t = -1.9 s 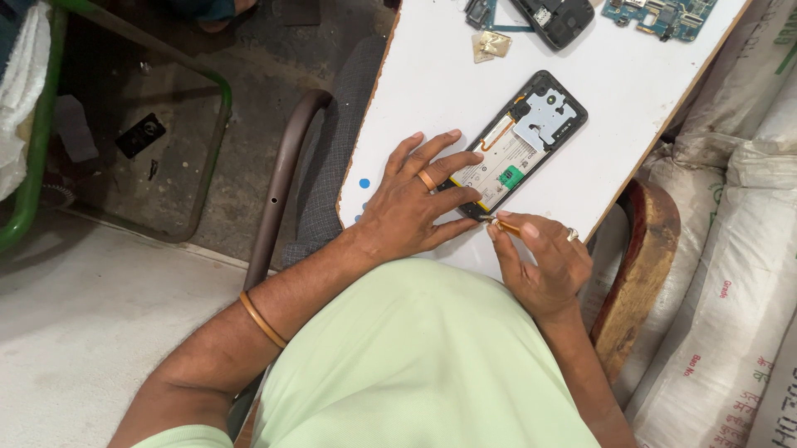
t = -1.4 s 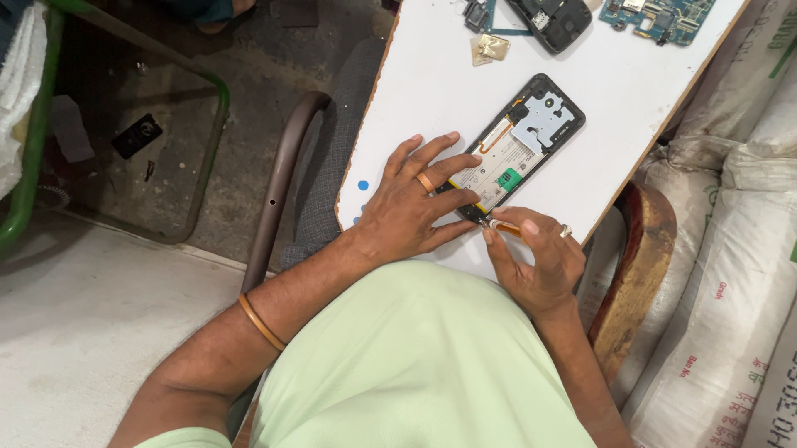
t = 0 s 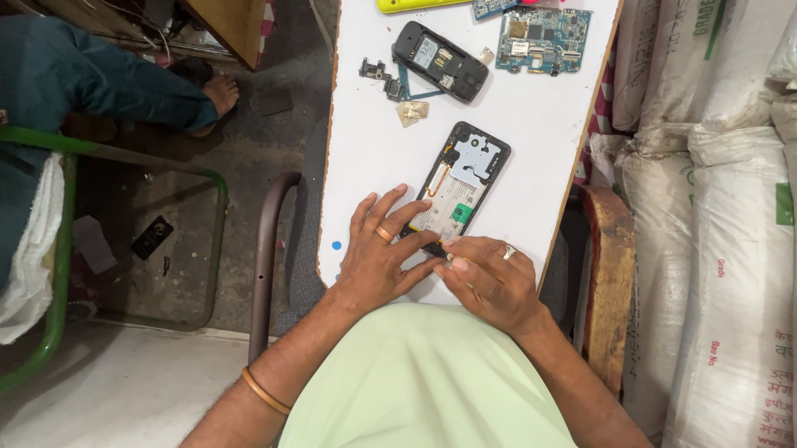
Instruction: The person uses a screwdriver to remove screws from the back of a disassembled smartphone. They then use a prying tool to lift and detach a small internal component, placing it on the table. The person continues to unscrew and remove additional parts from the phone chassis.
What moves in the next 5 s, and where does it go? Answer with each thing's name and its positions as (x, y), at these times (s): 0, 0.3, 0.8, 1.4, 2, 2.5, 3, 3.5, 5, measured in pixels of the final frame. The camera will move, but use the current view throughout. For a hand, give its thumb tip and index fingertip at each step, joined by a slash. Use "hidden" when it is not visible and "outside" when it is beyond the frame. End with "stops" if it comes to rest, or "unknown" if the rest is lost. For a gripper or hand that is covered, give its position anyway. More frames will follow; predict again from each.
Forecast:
orange precision screwdriver: (452, 259) (454, 256) (453, 264) (454, 259) (463, 252) (470, 249) (471, 257) (480, 249) (478, 247)
right hand: (439, 265)/(457, 257) (441, 262)/(460, 252) (445, 267)/(449, 267) (440, 270)/(461, 256) (451, 255)/(473, 239) (453, 256)/(477, 238) (455, 260)/(478, 245) (459, 252)/(493, 238) (455, 250)/(493, 235)

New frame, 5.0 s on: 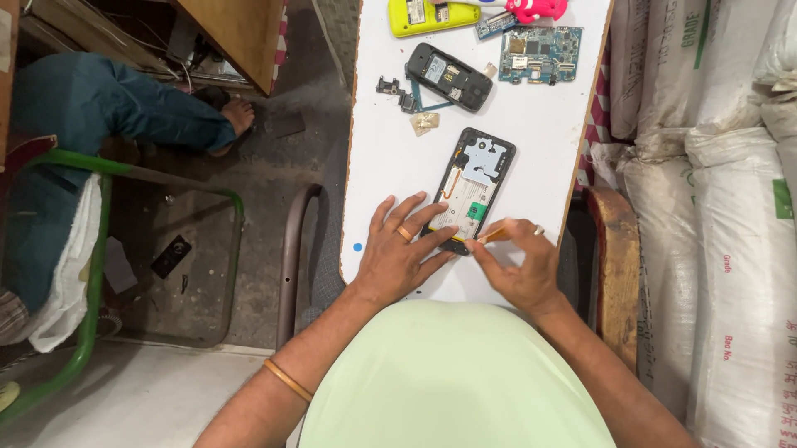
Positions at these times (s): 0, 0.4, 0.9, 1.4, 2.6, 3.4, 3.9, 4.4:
orange precision screwdriver: (493, 235) (492, 241) (502, 227) (516, 214) (526, 206) (495, 236) (536, 216) (525, 213)
opened smartphone with exposed battery: (471, 190) (468, 185) (468, 177) stops
left hand: (452, 259)/(454, 233) (455, 253)/(454, 227) (459, 248)/(458, 221) stops
right hand: (471, 242)/(508, 221) (473, 244)/(501, 232) (477, 233)/(518, 210) (487, 225)/(534, 198) (509, 216)/(555, 187) (481, 240)/(509, 230) (517, 228)/(565, 206) (506, 224)/(551, 200)

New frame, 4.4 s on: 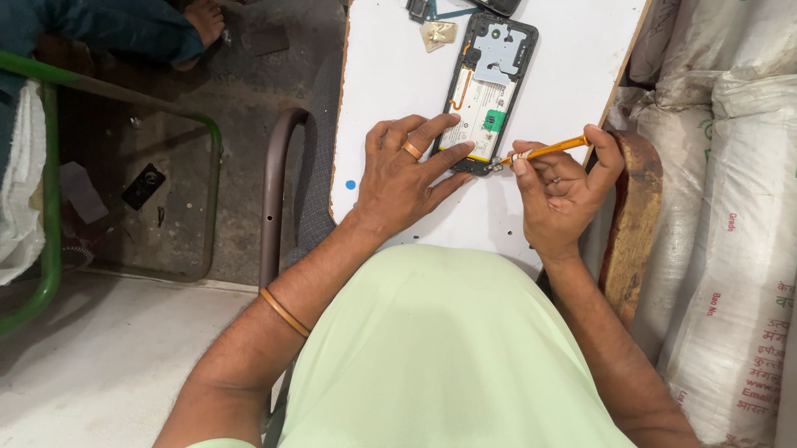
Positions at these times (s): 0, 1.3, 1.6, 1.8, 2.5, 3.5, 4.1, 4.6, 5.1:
orange precision screwdriver: (547, 151) (497, 176) (501, 180) (507, 163) (521, 163) (551, 143) (548, 143) (545, 147) (494, 172)
right hand: (523, 163)/(581, 136) (481, 172)/(508, 169) (488, 181)/(518, 174) (484, 167)/(523, 155) (503, 173)/(544, 149) (531, 154)/(593, 122) (528, 157)/(590, 124) (524, 158)/(583, 129) (485, 179)/(502, 168)

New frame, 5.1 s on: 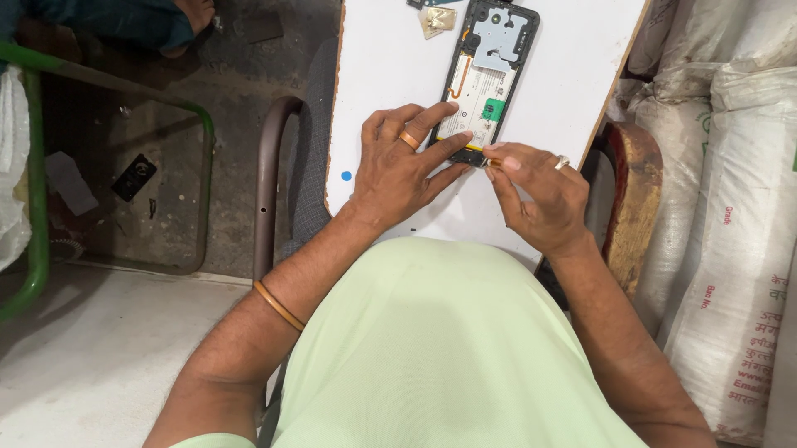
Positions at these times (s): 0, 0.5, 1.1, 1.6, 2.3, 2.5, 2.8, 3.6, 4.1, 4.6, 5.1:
orange precision screwdriver: (496, 162) (496, 163) (505, 152) (502, 153) (521, 155) (535, 141) (552, 137) (540, 134) (531, 138) (545, 128) (598, 110)
opened smartphone with exposed battery: (486, 82) (486, 82) (486, 82) (486, 82) (486, 82) (476, 72) (452, 103) (475, 73) stops
left hand: (465, 171)/(467, 141) (465, 170)/(467, 140) (466, 168)/(467, 133) (462, 168)/(463, 136) (409, 342)/(402, 330) (359, 244)/(342, 227) (447, 195)/(447, 138) (448, 165)/(458, 119) (448, 163)/(458, 119) (447, 165)/(457, 120) (383, 118)/(344, 55)
right hand: (485, 169)/(504, 157) (488, 169)/(506, 159) (486, 158)/(520, 138) (486, 159)/(516, 137) (490, 156)/(542, 136) (507, 142)/(560, 127) (520, 134)/(577, 118) (506, 137)/(569, 114) (500, 139)/(555, 123) (515, 142)/(582, 110) (567, 117)/(652, 81)

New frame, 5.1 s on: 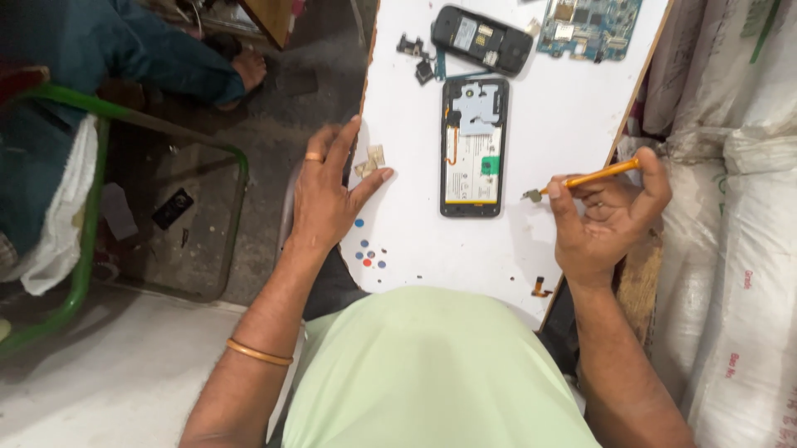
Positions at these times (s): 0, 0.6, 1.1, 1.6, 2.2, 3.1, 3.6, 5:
orange precision screwdriver: (588, 178) (579, 178) (578, 177) (594, 164) (572, 181) (562, 190) (559, 198) (542, 216)
crumpled gold foil piece: (370, 162) (359, 141) outside outside hidden hidden hidden hidden
left hand: (389, 174)/(356, 120) (371, 154)/(358, 140) (491, 1)/outside (429, 45)/(404, 71) (500, 231)/(493, 210) (501, 231)/(494, 217) (492, 213)/(490, 214) (440, 218)/(446, 226)
right hand: (559, 182)/(638, 155) (547, 189)/(618, 151) (547, 189)/(619, 147) (562, 177)/(639, 141) (568, 192)/(616, 148) (559, 201)/(602, 165) (547, 206)/(594, 178) (529, 223)/(583, 204)

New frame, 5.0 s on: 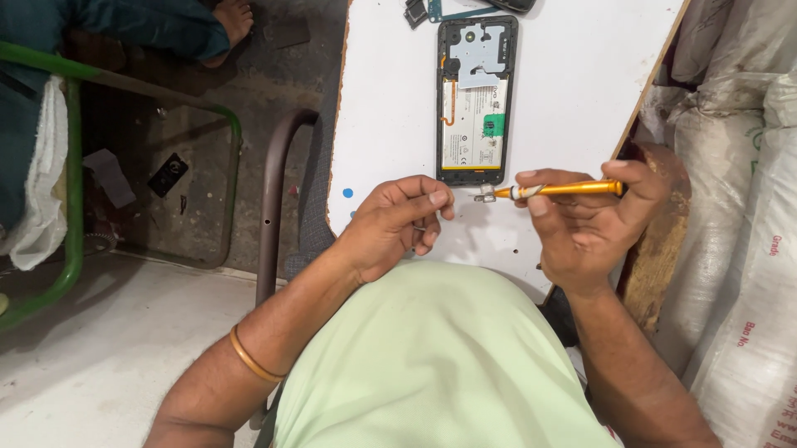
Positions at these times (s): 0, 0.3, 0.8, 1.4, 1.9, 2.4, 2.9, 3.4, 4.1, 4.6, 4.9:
orange precision screwdriver: (554, 189) (536, 193) (535, 191) (531, 195) (538, 192) (537, 193) (536, 184) (551, 175) (543, 164) (536, 161) (534, 164)
left hand: (439, 193)/(446, 201) (443, 193)/(452, 205) (444, 194)/(452, 205) (442, 190)/(452, 203) (447, 196)/(462, 199) (449, 199)/(459, 205) (457, 206)/(463, 207) (446, 193)/(454, 186) (440, 195)/(432, 177) stops
right hand: (539, 198)/(603, 175) (523, 201)/(581, 173) (520, 199)/(577, 174) (515, 203)/(574, 178) (524, 198)/(582, 173) (523, 199)/(576, 172) (518, 194)/(581, 144) (538, 182)/(605, 145) (534, 171)/(581, 141) (526, 168)/(573, 137) (525, 171)/(570, 142)

